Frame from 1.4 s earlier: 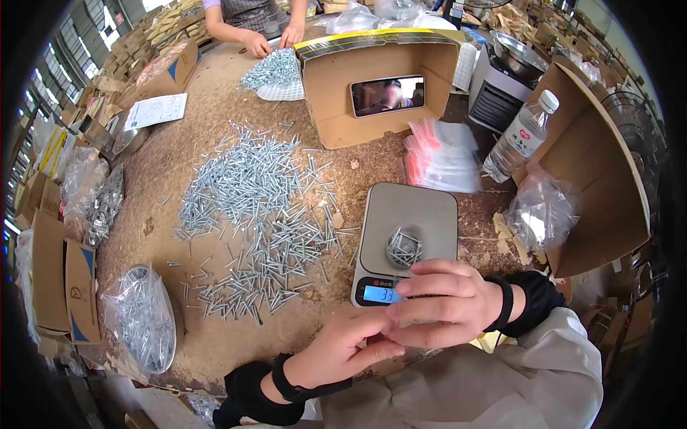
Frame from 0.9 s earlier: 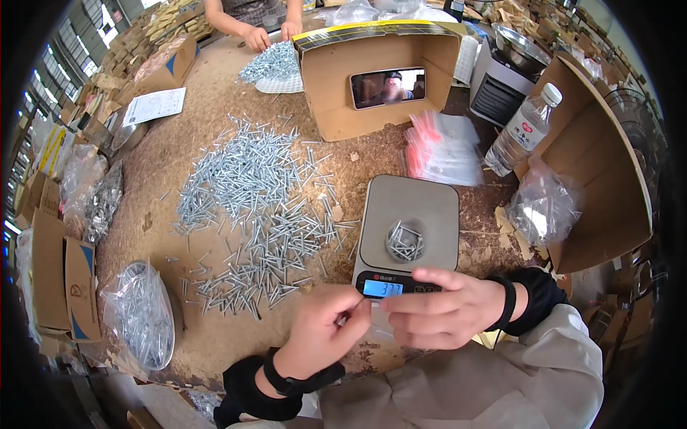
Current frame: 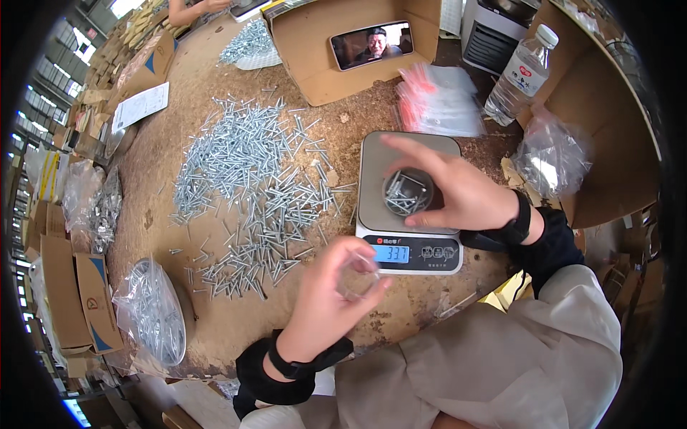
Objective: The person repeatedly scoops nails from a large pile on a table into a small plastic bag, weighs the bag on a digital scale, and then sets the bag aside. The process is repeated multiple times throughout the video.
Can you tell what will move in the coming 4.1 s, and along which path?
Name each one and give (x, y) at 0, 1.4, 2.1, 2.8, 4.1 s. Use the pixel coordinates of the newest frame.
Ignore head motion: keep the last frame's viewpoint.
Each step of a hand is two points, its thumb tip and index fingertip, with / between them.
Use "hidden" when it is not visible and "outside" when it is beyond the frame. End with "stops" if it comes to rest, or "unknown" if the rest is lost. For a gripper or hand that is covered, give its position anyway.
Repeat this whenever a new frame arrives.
small clear plastic cup: (408, 192) (413, 172) stops
small clear zip bag: (357, 278) hidden hidden (381, 280) (417, 318)
bunch of silver nails: (406, 194) hidden hidden hidden (419, 312)
left hand: (385, 282)/(371, 255) (383, 289)/(367, 218) (385, 308)/(398, 242) (385, 292)/(380, 282) (393, 327)/(404, 319)
right hand: (416, 222)/(387, 136) (589, 256)/(471, 359) (567, 191)/(496, 301) (550, 206)/(429, 243) (435, 323)/(444, 314)

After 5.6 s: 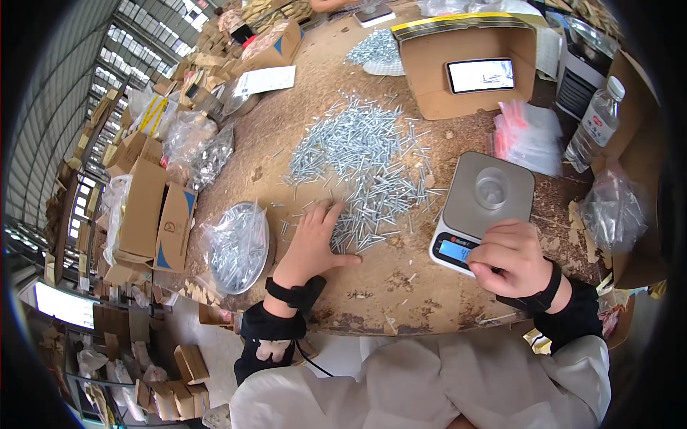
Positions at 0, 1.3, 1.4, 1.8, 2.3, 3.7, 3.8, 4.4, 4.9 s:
small clear plastic cup: (492, 189) (492, 189) (492, 189) (492, 189) (492, 189) (479, 211) stops
bunch of silver nails: hidden hidden hidden (334, 219) (339, 187) (479, 212) stops
left hand: (356, 250)/(342, 204) (343, 226)/(334, 218) (341, 226)/(332, 218) (339, 223)/(330, 221) (341, 196)/(335, 196) (390, 199)/(386, 200) (380, 195)/(374, 196) (365, 188)/(365, 188) (341, 176)/(336, 180)
right hand: (473, 265)/(479, 262) (453, 285)/(470, 277) (454, 281)/(471, 274) (461, 262)/(474, 257) (486, 206)/(499, 156) (480, 235)/(478, 177) (497, 196)/(493, 145) (534, 143)/(533, 127) (537, 150)/(540, 145)

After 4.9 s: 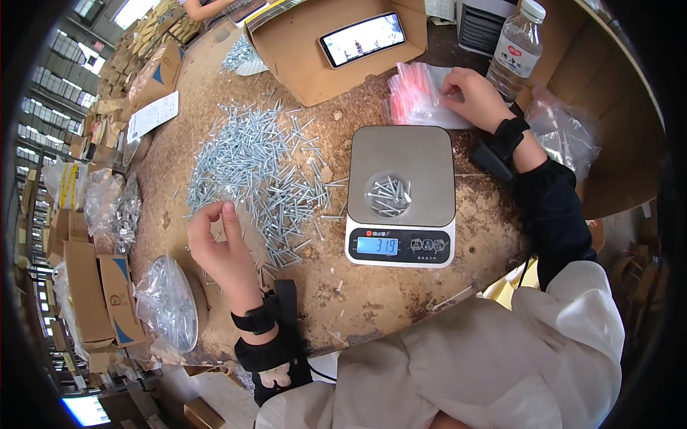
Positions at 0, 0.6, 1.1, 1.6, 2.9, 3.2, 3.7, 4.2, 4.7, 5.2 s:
small clear plastic cup: (388, 195) (388, 195) (388, 195) (388, 195) (388, 195) (388, 195) (387, 192) (408, 269) (414, 195) (399, 163)
small clear zip bag: (432, 91) (429, 83) (388, 236) (404, 246) (375, 291) (349, 264) (346, 242) (398, 277) (399, 271) (388, 275)
bunch of silver nails: (389, 195) (389, 195) (389, 195) (389, 195) (389, 195) (389, 195) (386, 194) (393, 273) (397, 270) (386, 275)
left hand: (229, 204)/(227, 210) (364, 197)/(355, 181) (387, 273)/(390, 261) (404, 290)/(395, 279) (405, 300)/(394, 254) (388, 276)/(363, 241) (379, 248)/(352, 212) (431, 293)/(421, 244) (427, 291)/(416, 263) (419, 282)/(411, 265)
right hand: (447, 100)/(450, 94) (440, 95)/(443, 88) (418, 259)/(388, 262) (411, 278)/(394, 287) (408, 290)/(397, 288) (401, 233)/(377, 155) (407, 217)/(368, 154) (416, 302)/(361, 229) (419, 210)/(389, 153) (416, 247)/(392, 219)

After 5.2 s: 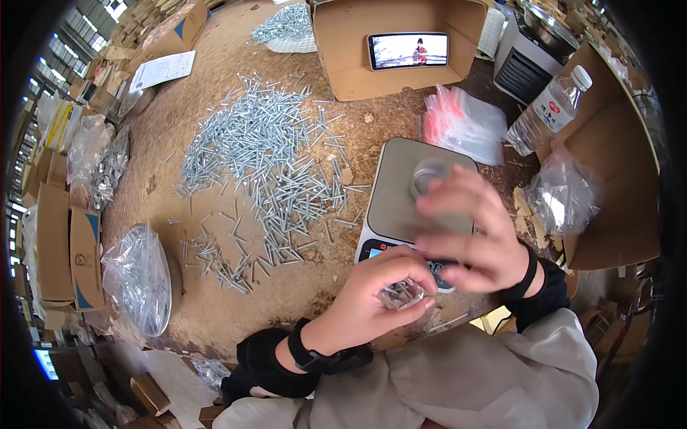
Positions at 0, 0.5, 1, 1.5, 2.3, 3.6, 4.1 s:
small clear zip bag: (401, 293) (395, 288) (398, 294) (425, 293) (412, 307) hidden hidden
bunch of silver nails: (400, 293) (392, 287) (394, 296) (421, 294) (410, 310) hidden hidden
left hand: (430, 304)/(427, 286) (419, 301)/(418, 232) (423, 307)/(406, 216) (415, 303)/(411, 292) (389, 303)/(384, 299) (329, 228)/(309, 165) (308, 208)/(303, 187)
right hand: (439, 270)/(427, 239) (431, 303)/(413, 291) (421, 302)/(417, 293) (432, 301)/(440, 291) (442, 304)/(452, 299) (432, 269)/(440, 267) (432, 269)/(439, 268)

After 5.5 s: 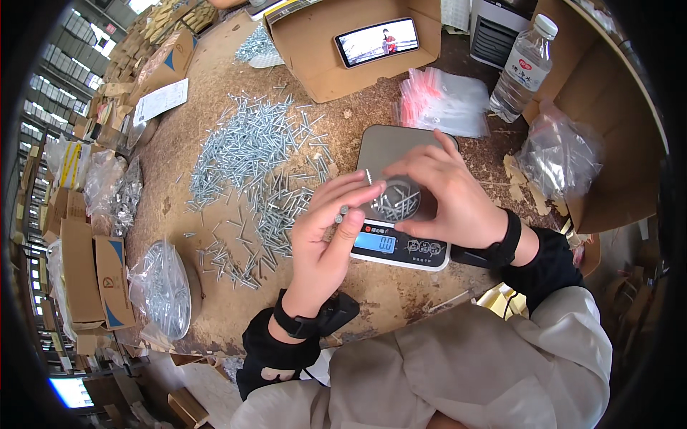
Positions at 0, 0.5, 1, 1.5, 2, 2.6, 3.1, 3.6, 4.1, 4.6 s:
small clear zip bag: hidden hidden hidden hidden (450, 87) (416, 267) (404, 282) (411, 289) (404, 315) (397, 295)
left hand: (367, 210)/(379, 189) (394, 209)/(403, 193) (262, 183)/(284, 180) (361, 184)/(357, 182) (384, 188)/(363, 149) (411, 275)/(409, 261) (408, 281)/(398, 275) (413, 284)/(400, 284) (415, 310)/(417, 303) (388, 281)/(381, 273)
right hand: (405, 223)/(391, 175) (407, 201)/(408, 125) (448, 110)/(437, 81) (450, 117)/(445, 99) (464, 90)/(459, 85) (426, 261)/(407, 246) (413, 271)/(389, 263) (414, 279)/(385, 269) (411, 292)/(404, 289) (418, 301)/(420, 299)

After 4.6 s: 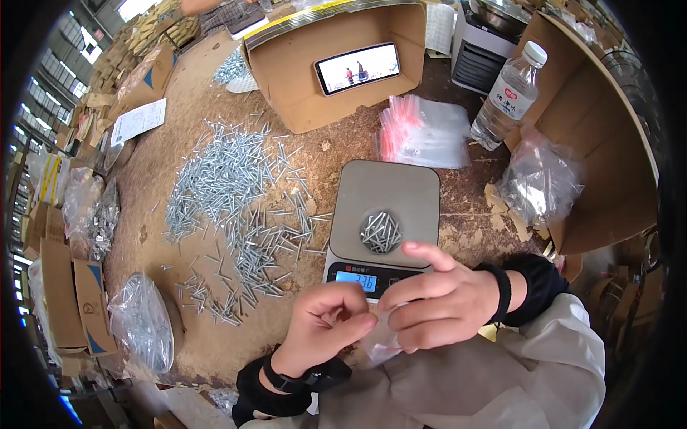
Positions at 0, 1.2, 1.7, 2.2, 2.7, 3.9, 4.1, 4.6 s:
small clear plastic cup: (381, 232) (381, 232) (381, 232) (381, 232) (381, 232) (381, 232) (378, 233) (394, 310)
small clear zip bag: (381, 336) (310, 321) (310, 320) (309, 319) (312, 305) (327, 292) (341, 291) (379, 315)
bunch of silver nails: (381, 232) (381, 232) (381, 232) (381, 232) (381, 232) (381, 232) (376, 235) (377, 313)
left hand: (372, 323)/(364, 314) (352, 332)/(338, 297) unknown
right hand: (402, 340)/(405, 338) (386, 85)/(383, 47) (428, 40)/(415, 30) (452, 22)/(438, 14) (460, 7)/(446, 0) (394, 257)/(343, 190) (396, 256)/(346, 187) (397, 346)/(348, 264)

